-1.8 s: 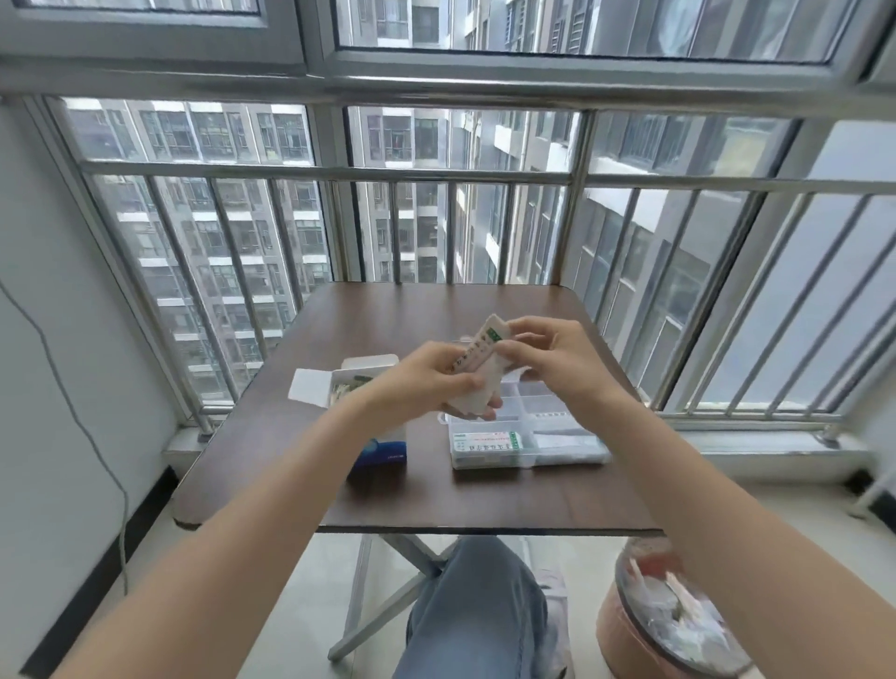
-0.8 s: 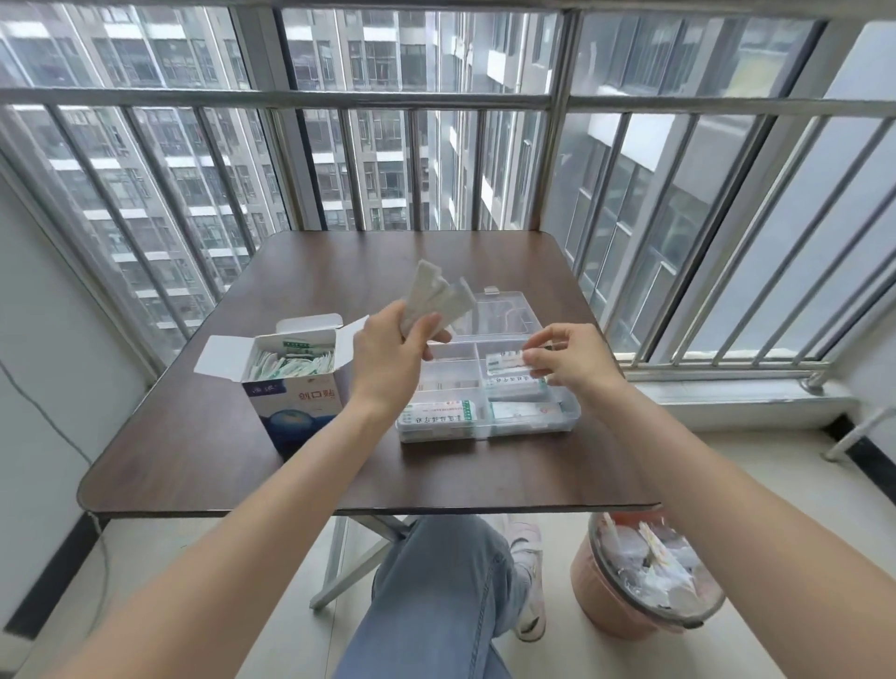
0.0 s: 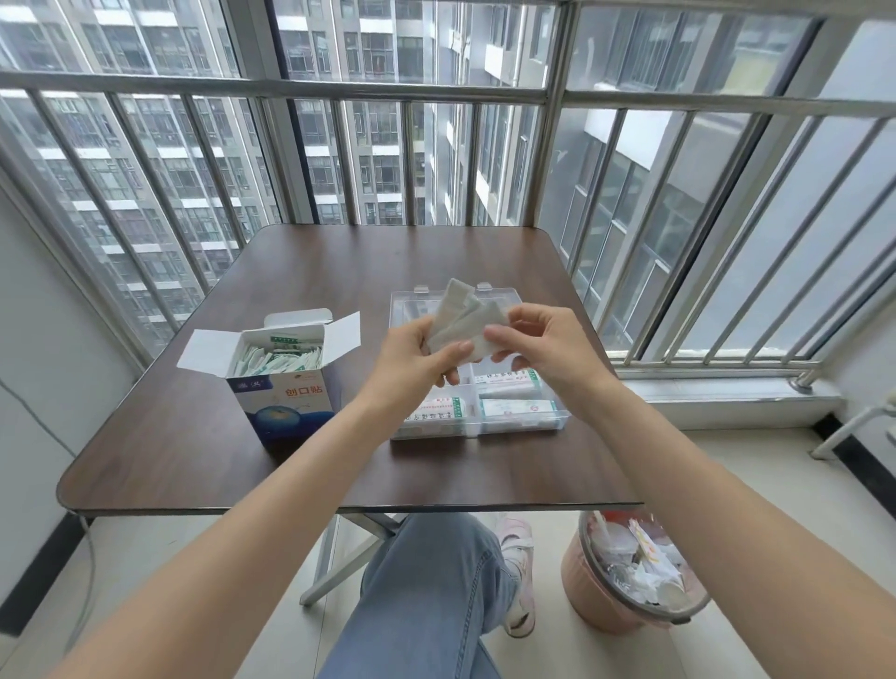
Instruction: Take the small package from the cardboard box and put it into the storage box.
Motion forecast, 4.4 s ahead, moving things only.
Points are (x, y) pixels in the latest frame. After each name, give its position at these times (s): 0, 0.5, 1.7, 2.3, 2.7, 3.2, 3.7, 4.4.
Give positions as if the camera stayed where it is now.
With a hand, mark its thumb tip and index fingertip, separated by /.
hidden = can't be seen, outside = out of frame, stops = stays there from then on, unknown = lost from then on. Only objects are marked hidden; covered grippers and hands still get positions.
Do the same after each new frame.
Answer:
bunch of wrapped bandages: (459, 319) (450, 312) (455, 319) (456, 315) (451, 316) (452, 311) (444, 302) (442, 307)
white and green wrapped bandage: hidden (483, 336) (489, 353) (508, 374) (502, 381) (507, 380) (507, 380) hidden
white and green wrapped bandage: hidden hidden hidden hidden hidden (480, 337) (516, 332) (507, 392)
left hand: (469, 342)/(470, 336) (460, 338)/(467, 325) (450, 340)/(456, 340) (444, 335)/(453, 337) (446, 336)/(452, 334) (455, 333)/(462, 335) (444, 322)/(448, 327) (445, 324)/(448, 328)
right hand: (485, 326)/(488, 331) (501, 320)/(513, 325) (508, 355)/(509, 341) (535, 368)/(526, 363) (522, 367)/(510, 369) (491, 336)/(485, 328) (526, 337)/(531, 328) (507, 363)/(511, 369)

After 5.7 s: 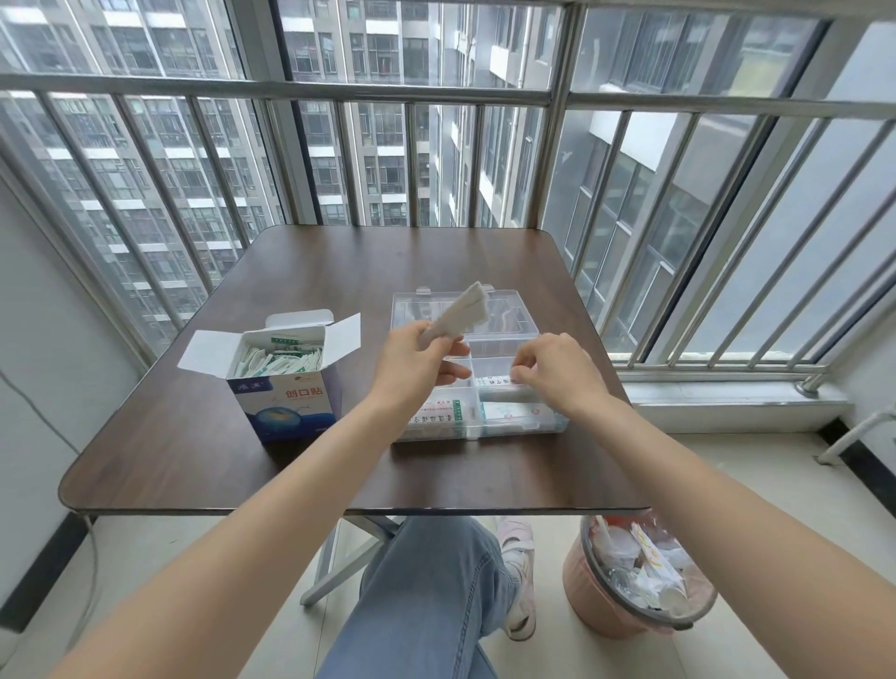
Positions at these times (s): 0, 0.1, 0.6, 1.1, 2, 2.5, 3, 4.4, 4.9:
bunch of wrapped bandages: (456, 315) (457, 315) (497, 328) (496, 332) (496, 344) (509, 375) (505, 381) hidden (472, 393)
white and green wrapped bandage: (507, 395) (514, 412) (514, 412) (514, 412) (514, 412) (514, 412) (514, 412) hidden hidden
white and green wrapped bandage: hidden hidden hidden (511, 349) (501, 378) hidden hidden hidden hidden
left hand: (449, 331)/(460, 334) (449, 335)/(463, 338) (473, 318)/(482, 355) (486, 337)/(484, 337) (473, 339)/(477, 339) (494, 371)/(492, 370) (479, 374)/(483, 370) (286, 398)/(289, 305) (262, 415)/(270, 337)
right hand: (514, 368)/(512, 374) (509, 356)/(508, 369) (511, 314)/(499, 334) (521, 336)/(530, 336) (525, 372)/(519, 365) (543, 355)/(522, 363) (533, 367)/(529, 356) (336, 327)/(328, 308) (267, 371)/(260, 364)

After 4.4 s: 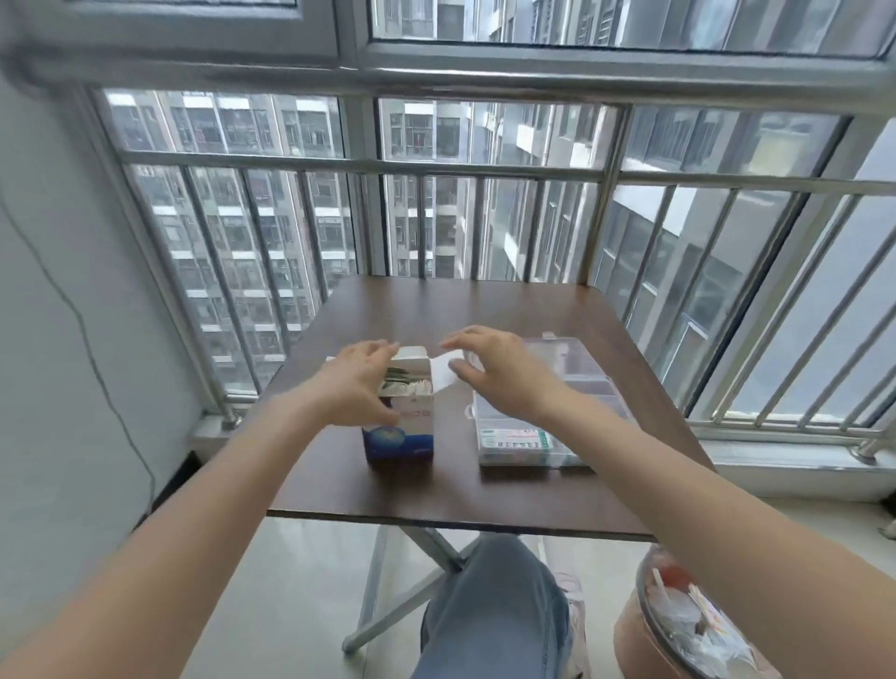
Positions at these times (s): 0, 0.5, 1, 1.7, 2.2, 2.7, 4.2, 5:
bunch of wrapped bandages: hidden hidden hidden hidden hidden (401, 383) (539, 391) (548, 399)
left hand: (398, 417)/(399, 339) (377, 430)/(385, 364) (379, 432)/(386, 367) (376, 432)/(378, 380) (378, 430)/(384, 364) (377, 425)/(383, 359) (529, 389)/(525, 386) (546, 409)/(533, 386)
right hand: (450, 356)/(439, 341) (386, 391)/(379, 386) (381, 404)/(382, 404) (370, 389)/(370, 388) (395, 380)/(384, 377) (401, 372)/(396, 371) (628, 413)/(621, 404) (589, 382)/(584, 402)

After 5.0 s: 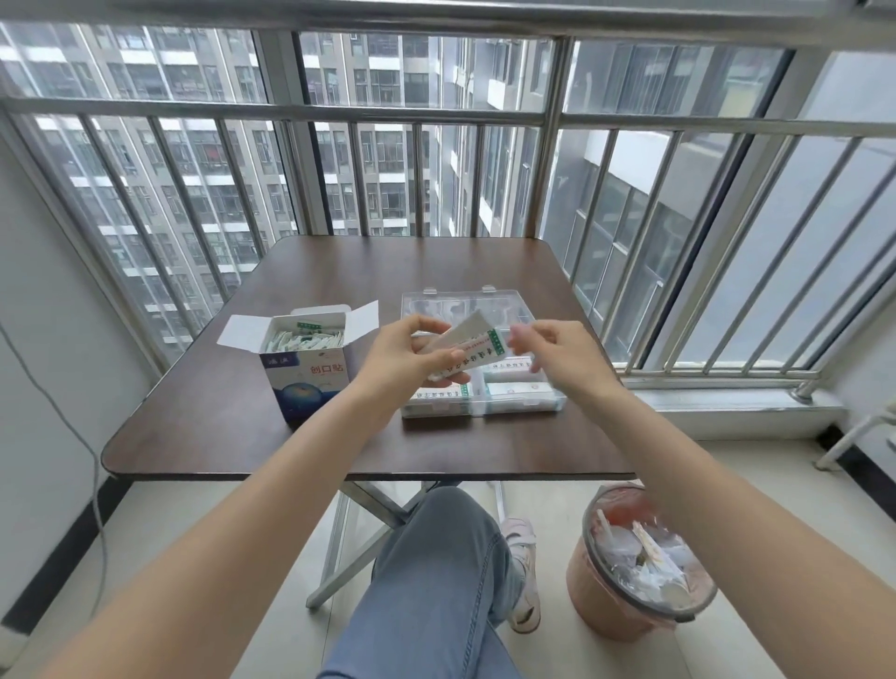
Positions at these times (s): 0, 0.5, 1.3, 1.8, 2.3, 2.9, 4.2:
bunch of wrapped bandages: (465, 346) (415, 337) (376, 346) (374, 346) (374, 349) (414, 343) (470, 310)
white and green wrapped bandage: hidden (436, 369) (428, 388) (425, 389) (421, 394) (444, 388) (444, 388)
left hand: (462, 356)/(450, 333) (416, 355)/(418, 350) (368, 353)/(369, 349) (373, 354)/(370, 351) (369, 356)/(369, 352) (408, 341)/(414, 341) (469, 323)/(473, 323)
right hand: (509, 327)/(507, 349) (461, 366)/(456, 351) (446, 379)/(446, 376) (419, 390)/(423, 384) (422, 393)/(421, 391) (442, 351)/(447, 347) (533, 355)/(530, 339)

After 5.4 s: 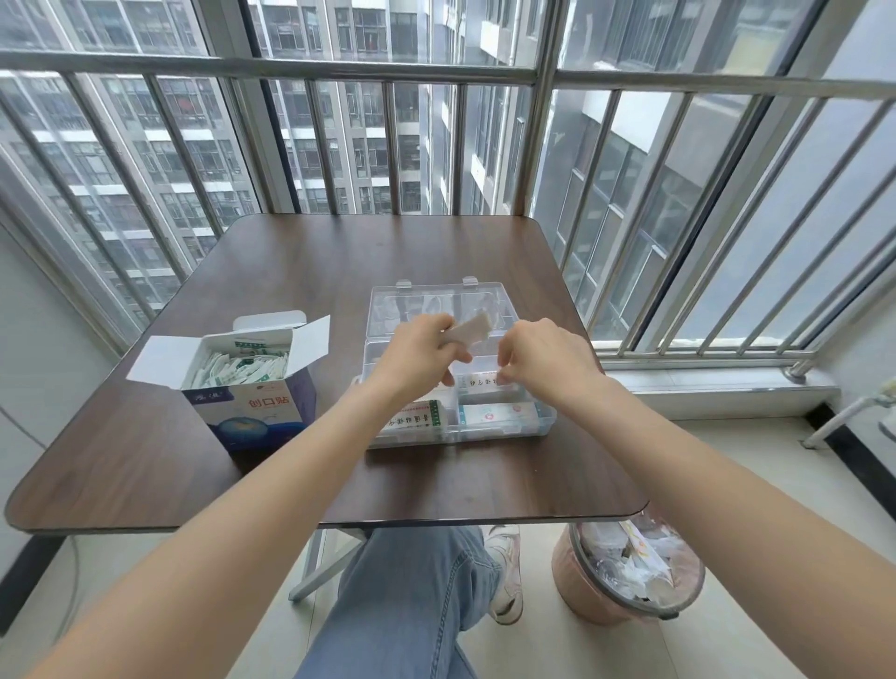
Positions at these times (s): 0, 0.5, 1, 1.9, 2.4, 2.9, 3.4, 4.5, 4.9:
bunch of wrapped bandages: (465, 332) (478, 325) (468, 322) (470, 336) (483, 341) (493, 371) (490, 382) (486, 380) (480, 389)
white and green wrapped bandage: hidden (470, 350) (475, 350) (488, 378) (490, 379) hidden hidden hidden hidden
left hand: (454, 346)/(455, 349) (463, 327)/(479, 342) (469, 328)/(472, 336) (463, 336)/(460, 353) (470, 342)/(478, 349) (472, 359)/(477, 356) (465, 370)/(471, 368) (459, 366)/(458, 368) (406, 328)/(413, 324)
right hand: (496, 370)/(502, 358) (493, 340)/(495, 336) (496, 334)/(510, 336) (499, 369)/(497, 365) (503, 312)/(501, 341) (509, 364)/(509, 363) (505, 376)/(507, 373) (502, 368)/(513, 365) (444, 332)/(440, 332)

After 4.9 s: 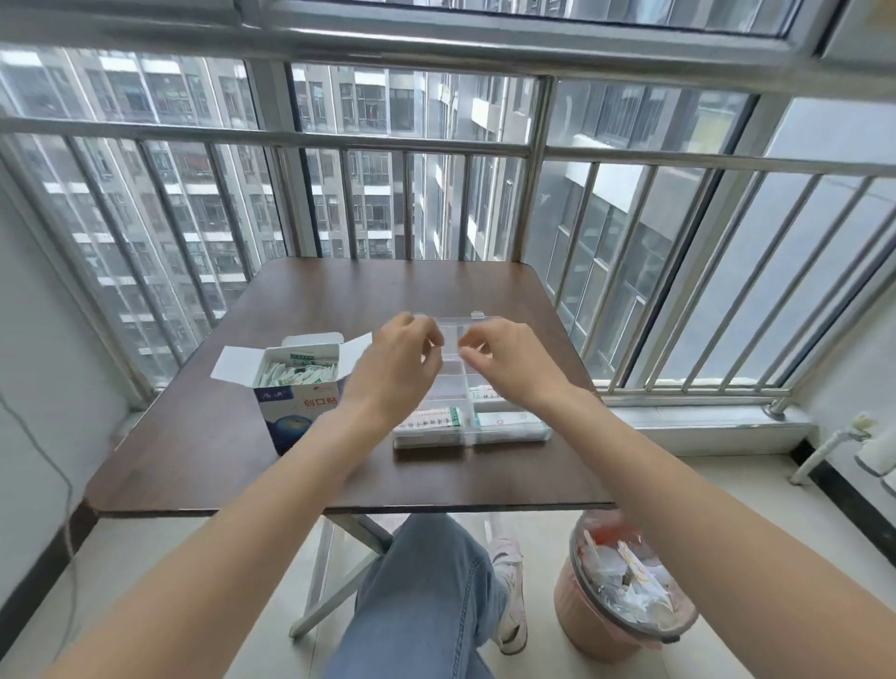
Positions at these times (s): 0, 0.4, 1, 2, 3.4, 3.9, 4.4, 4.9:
blue and white cardboard bandage box: (298, 398) (298, 398) (294, 417) (288, 417) (276, 408) stops
bunch of wrapped bandages: hidden hidden hidden (301, 375) (407, 365) (411, 353) (379, 360) (373, 362)
white and green wrapped bandage: hidden hidden hidden hidden (413, 394) (440, 396) (424, 410) (418, 418)
left hand: (433, 340)/(439, 337) (284, 402)/(281, 327) (274, 433)/(275, 358) (269, 429)/(278, 358) (410, 376)/(420, 374) (421, 380)/(422, 366) (370, 366)/(362, 369) (369, 368)/(357, 371)
right hand: (463, 345)/(458, 347) (341, 354)/(336, 338) (305, 372)/(305, 375) (304, 361)/(312, 362) (425, 371)/(430, 359) (454, 389)/(459, 367) (440, 398)/(440, 390) (432, 409)/(426, 405)

